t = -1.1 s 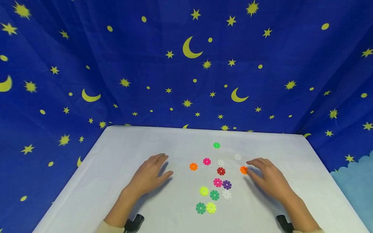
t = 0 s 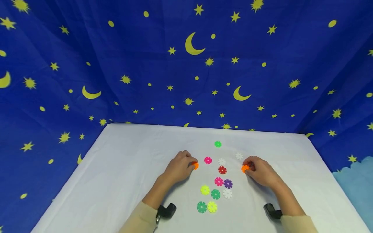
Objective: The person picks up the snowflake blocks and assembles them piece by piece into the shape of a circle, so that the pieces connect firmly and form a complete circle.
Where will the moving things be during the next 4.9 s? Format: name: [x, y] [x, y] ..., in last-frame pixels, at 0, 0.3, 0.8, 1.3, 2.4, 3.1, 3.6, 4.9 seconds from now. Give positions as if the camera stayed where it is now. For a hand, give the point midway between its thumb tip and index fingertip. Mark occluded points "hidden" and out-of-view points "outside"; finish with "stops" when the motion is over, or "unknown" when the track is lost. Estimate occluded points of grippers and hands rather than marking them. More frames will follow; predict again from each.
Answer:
orange snowflake block: [195, 165] [194, 165] [192, 166] [195, 166] [201, 172] [205, 177] [206, 179] [204, 177]
orange snowflake block: [245, 168] [246, 168] [243, 169] [239, 167] [221, 171] [215, 176] [214, 178] [211, 176]
left hand: [194, 164] [193, 164] [192, 165] [195, 166] [201, 170] [205, 175] stops
right hand: [244, 168] [244, 168] [242, 170] [238, 169] [221, 174] [214, 178] [213, 182] [218, 177]

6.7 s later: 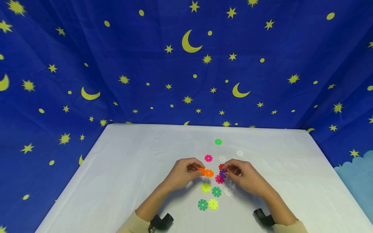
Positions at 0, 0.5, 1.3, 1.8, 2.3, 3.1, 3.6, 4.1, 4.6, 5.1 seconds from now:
orange snowflake block: [209, 173] [210, 174] [209, 175] [209, 176] [210, 173] [204, 174] [200, 177] [201, 180] stops
purple snowflake block: [223, 173] [218, 174] [217, 174] [216, 174] [217, 172] [208, 180] [200, 184] [201, 187] [200, 188] [200, 190]
pink snowflake block: [219, 179] [219, 179] [219, 179] [219, 179] [219, 179] [219, 179] [219, 179] [220, 179] [220, 175] [215, 171]
right hand: [222, 173] [217, 176] [214, 175] [214, 176] [214, 174] [208, 179] [218, 170] [219, 181] [218, 175] [214, 173]

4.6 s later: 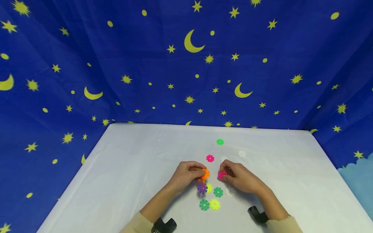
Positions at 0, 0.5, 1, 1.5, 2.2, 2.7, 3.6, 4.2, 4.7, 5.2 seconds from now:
orange snowflake block: [205, 173] [206, 175] [206, 176] [207, 178] [207, 180] [207, 182] [204, 175] [202, 173] [199, 171] [198, 170]
orange snowflake block: [203, 181] [203, 183] [204, 184] [204, 186] [205, 187] [205, 189] [203, 184] [202, 181] [199, 178] [198, 178]
purple snowflake block: [202, 188] [202, 190] [203, 191] [202, 193] [203, 195] [205, 197] [202, 190] [202, 187] [199, 186] [198, 185]
pink snowflake block: [222, 175] [217, 171] [214, 173] [213, 174] [212, 176] [209, 177] [207, 170] [206, 168] [203, 165] [202, 165]
left hand: [205, 171] [206, 172] [207, 173] [207, 175] [207, 177] [206, 180] [203, 173] [201, 170] [199, 168] [197, 168]
right hand: [220, 175] [216, 174] [213, 173] [211, 175] [212, 176] [210, 178] [213, 178] [213, 189] [216, 193] [217, 191]

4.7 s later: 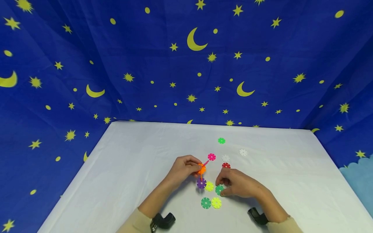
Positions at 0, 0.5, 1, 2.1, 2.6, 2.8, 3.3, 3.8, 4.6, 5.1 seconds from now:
orange snowflake block: [201, 169] [200, 169] [201, 170] [203, 172] [203, 172] [204, 173] [204, 175] [205, 177] [205, 179] [204, 181]
orange snowflake block: [201, 177] [200, 176] [201, 178] [202, 180] [203, 181] [203, 181] [203, 182] [203, 184] [202, 186] [204, 189]
purple snowflake block: [201, 184] [200, 183] [201, 185] [202, 187] [202, 187] [202, 187] [202, 190] [200, 191] [200, 193] [203, 197]
pink snowflake block: [206, 163] [204, 163] [206, 165] [208, 167] [209, 167] [208, 167] [209, 169] [211, 173] [211, 176] [208, 175]
teal green snowflake block: [220, 190] [221, 189] [219, 186] [220, 173] [218, 168] [218, 168] [218, 168] [218, 170] [216, 173] [214, 171]
left hand: [201, 166] [199, 166] [200, 168] [202, 169] [203, 169] [203, 170] [204, 172] [206, 174] [206, 176] [207, 174]
right hand: [218, 191] [219, 190] [219, 186] [220, 171] [217, 167] [217, 167] [217, 165] [216, 167] stops

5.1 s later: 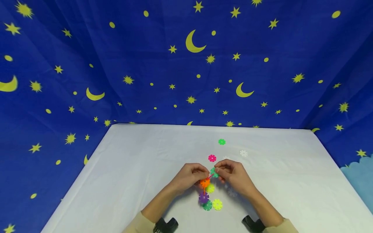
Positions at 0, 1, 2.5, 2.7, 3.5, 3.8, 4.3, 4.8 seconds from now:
teal green snowflake block: [214, 172] [206, 167] [206, 169] [206, 169] [206, 171] [207, 171] stops
yellow snowflake block: [210, 188] [210, 188] [211, 184] [213, 177] [216, 170] stops
right hand: [214, 169] [208, 180] [211, 183] [214, 177] [216, 171] stops

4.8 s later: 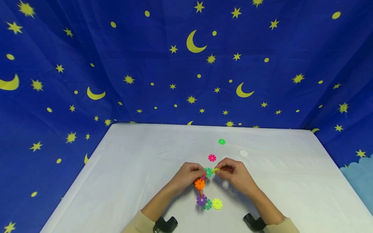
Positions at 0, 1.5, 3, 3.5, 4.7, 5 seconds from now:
white snowflake block: [233, 192] [233, 192] [233, 192] [233, 192] [230, 182] [228, 175]
right hand: [215, 172] [213, 175] [225, 177] [230, 185] [229, 180] [227, 173]

